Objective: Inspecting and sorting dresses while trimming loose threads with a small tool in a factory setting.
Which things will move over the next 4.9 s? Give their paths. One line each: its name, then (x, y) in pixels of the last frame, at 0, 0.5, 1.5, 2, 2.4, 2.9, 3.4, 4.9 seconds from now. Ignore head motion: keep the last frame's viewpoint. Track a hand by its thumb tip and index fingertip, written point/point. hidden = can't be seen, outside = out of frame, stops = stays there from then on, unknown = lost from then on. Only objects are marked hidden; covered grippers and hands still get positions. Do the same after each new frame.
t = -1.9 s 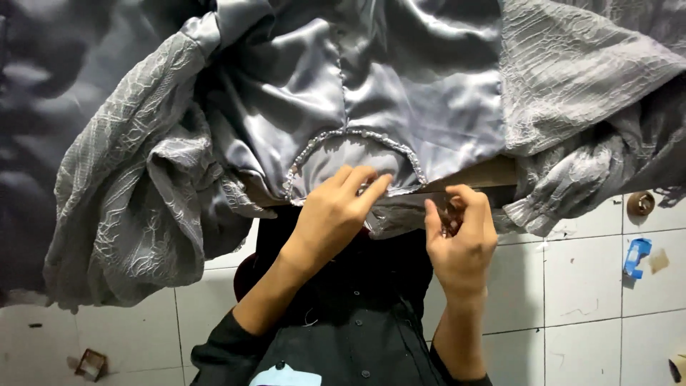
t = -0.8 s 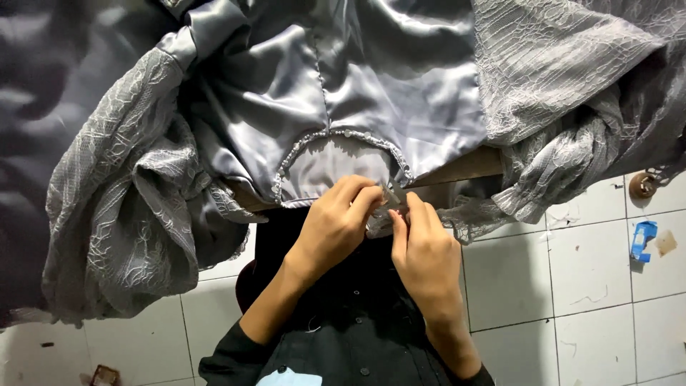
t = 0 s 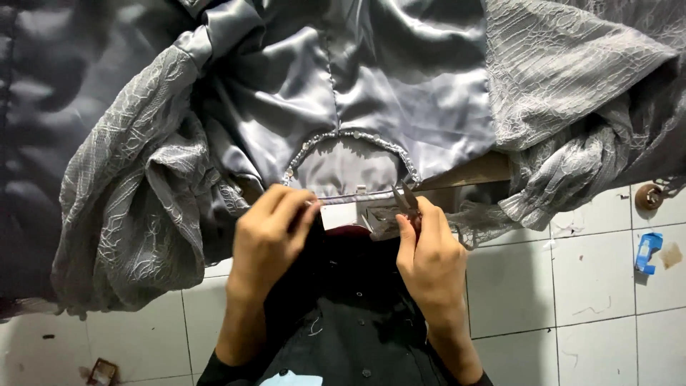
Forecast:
grey satin and lace dress: (334, 73) (335, 74) (335, 74) (333, 73) (331, 67) (328, 74) (328, 73) (321, 58)
small metal thread snips: (407, 204) (379, 220) (360, 214) (444, 219) (426, 198) (440, 175) (453, 207) (380, 114)
left hand: (320, 204)/(320, 202) (342, 186)/(338, 184) (349, 269)/(342, 261) (303, 203)/(297, 187) (290, 195)/(283, 192) (293, 166)/(276, 147) (309, 218)/(296, 194) (319, 106)/(324, 115)
right hand: (403, 214)/(412, 205) (381, 229)/(387, 215) (355, 227)/(364, 208) (416, 195)/(447, 180) (417, 184)/(409, 176) (424, 162)/(437, 153) (420, 190)/(419, 184) (360, 112)/(354, 112)

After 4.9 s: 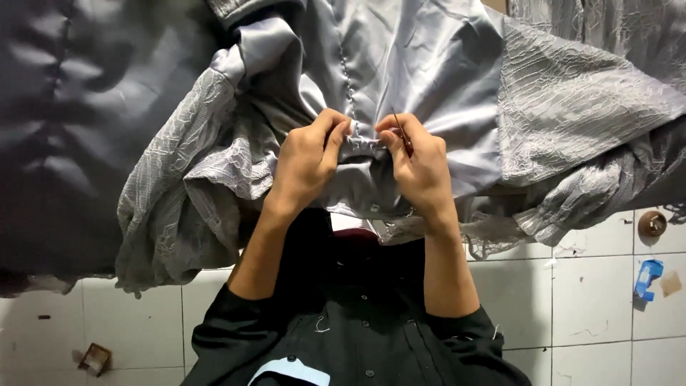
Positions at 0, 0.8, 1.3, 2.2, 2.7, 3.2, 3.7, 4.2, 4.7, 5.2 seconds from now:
grey satin and lace dress: (348, 77) (348, 76) (348, 72) (349, 78) (361, 57) (369, 63) (341, 39) (333, 48) (341, 46) (337, 52)
small metal thread snips: (403, 135) (415, 142) (383, 161) (424, 180) (612, 224) (519, 264) (501, 122) (471, 120) (501, 152) (468, 129)
left hand: (346, 125)/(349, 133) (359, 141)/(370, 141) (357, 140)/(369, 138) (357, 147)/(367, 145) (292, 111)/(300, 102) (394, 255)/(402, 244) (414, 108)/(418, 61) (418, 80)/(430, 78) (437, 90)/(433, 103) (443, 96)/(451, 95)
right hand: (384, 132)/(378, 132) (383, 143)/(402, 129) (375, 169)/(390, 163) (414, 176)/(426, 174) (610, 202)/(618, 206) (508, 246)/(505, 260) (467, 102)/(462, 93) (455, 86)/(457, 84) (505, 111)/(532, 99) (448, 95)/(456, 95)

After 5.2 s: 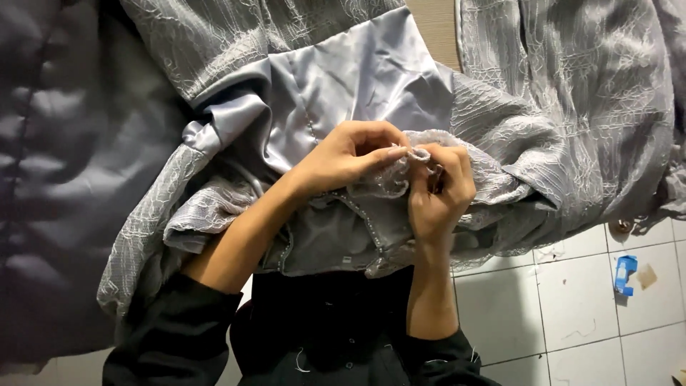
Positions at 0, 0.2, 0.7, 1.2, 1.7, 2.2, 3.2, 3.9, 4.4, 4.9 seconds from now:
small metal thread snips: (435, 178) (430, 177) (430, 177) (434, 174) (439, 170) (439, 171) (450, 175) (460, 173) (421, 228) (403, 203)
left hand: (407, 153)/(415, 150) (410, 172)/(413, 147) (397, 130)/(398, 130) (383, 115)/(382, 122) (391, 150)/(392, 144) (380, 162)/(378, 154) (390, 170)/(383, 176) (405, 168)/(399, 167) (392, 166)/(389, 171) (403, 176)/(393, 183)
right hand: (413, 147)/(420, 147) (408, 147)/(418, 147) (405, 149)/(416, 147) (411, 148)/(423, 147) (421, 144)/(428, 147) (425, 145)/(428, 149) (439, 144)/(441, 148) (451, 153)/(459, 145) (428, 225)/(410, 214) (418, 204)/(377, 202)

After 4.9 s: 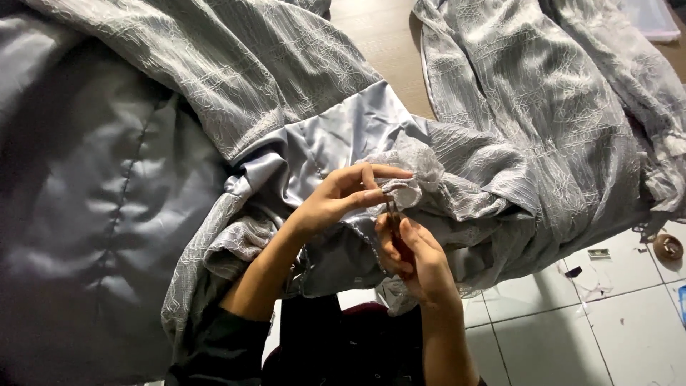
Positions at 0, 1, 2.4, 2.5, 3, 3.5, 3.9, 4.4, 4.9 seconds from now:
grey satin and lace dress: (314, 155) (318, 154) (319, 166) (317, 168) (314, 171) (308, 175) (308, 184) (306, 175) (317, 173)
small metal thread snips: (393, 219) (391, 217) (447, 234) (445, 235) (428, 248) (422, 261) (444, 297) (434, 282) (411, 286)
left hand: (382, 191)/(377, 198) (388, 207)/(384, 217) (389, 246)/(392, 241) (393, 230)/(401, 215) (398, 229)/(398, 230) (385, 236)/(387, 240) (401, 244)/(399, 247) (395, 256)/(397, 260) (395, 264)/(396, 264)
right hand: (405, 217)/(373, 221) (399, 214)/(384, 230) (420, 213)/(426, 215) (420, 216)/(425, 218) (408, 229)/(407, 234) (400, 241)/(402, 246) (406, 274)/(422, 274) (432, 293)/(422, 280) (423, 289)/(395, 292)

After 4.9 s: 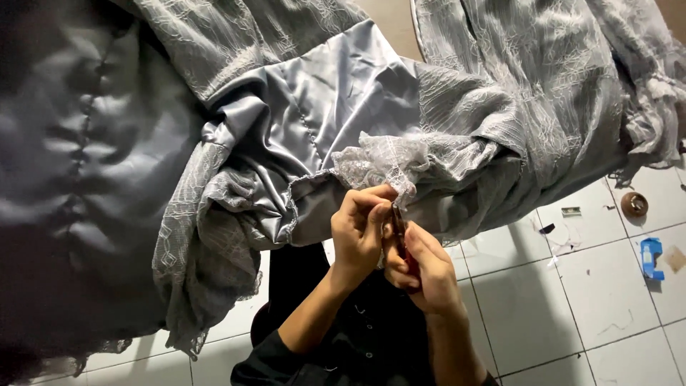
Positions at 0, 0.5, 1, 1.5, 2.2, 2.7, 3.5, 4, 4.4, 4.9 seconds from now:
grey satin and lace dress: (300, 107) (307, 109) (298, 112) (317, 121) (322, 150) (304, 175) (320, 206) (317, 209) (317, 215) (320, 218)
small metal thread snips: (399, 225) (403, 216) (435, 236) (422, 251) (406, 287) (392, 286) (427, 350) (421, 343) (416, 345) (418, 354)
left hand: (383, 201)/(383, 203) (381, 203)/(382, 205) (381, 215)/(380, 200) (369, 218)/(359, 209) (360, 233)/(346, 224) (368, 266)/(367, 260) (372, 315)/(384, 307) (368, 293)/(375, 303) (372, 322)/(370, 300) (383, 336)/(381, 329)
right hand: (410, 227)/(382, 232) (411, 219)/(392, 232) (445, 242)/(419, 242) (423, 253)/(408, 247) (406, 300)/(395, 295) (395, 297)/(381, 290) (396, 318)/(402, 319) (393, 318)/(399, 320) (387, 320)/(393, 324) (390, 327)/(395, 329)

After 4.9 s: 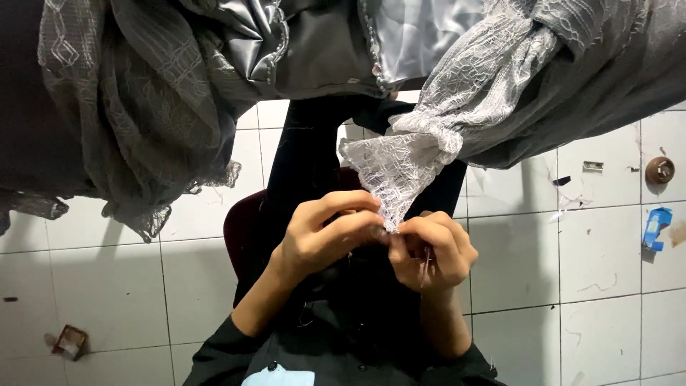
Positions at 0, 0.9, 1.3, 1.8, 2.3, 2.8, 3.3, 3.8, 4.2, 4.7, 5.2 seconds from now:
small metal thread snips: (426, 261) (409, 255) (404, 257) (404, 236) (397, 224) (399, 225) (398, 223) (404, 233) (407, 234) (393, 226) (417, 228)
left hand: (385, 230)/(384, 219) (367, 226)/(361, 217) (373, 220)/(369, 210) (370, 217)/(370, 207) (375, 221)/(375, 210) (377, 215)/(376, 212) (382, 220)/(380, 216) (383, 218)/(382, 214) (378, 217)/(377, 212) (385, 225)/(381, 217) (383, 222)/(379, 215)
right hand: (394, 224)/(400, 226) (377, 222)/(387, 225) (370, 230)/(376, 230) (381, 229)/(391, 213) (388, 227)/(394, 224) (389, 228)/(397, 224) (387, 226)/(396, 221) (389, 237)/(402, 228) (390, 238)/(402, 228) (388, 232)/(390, 225) (407, 231)/(408, 223)

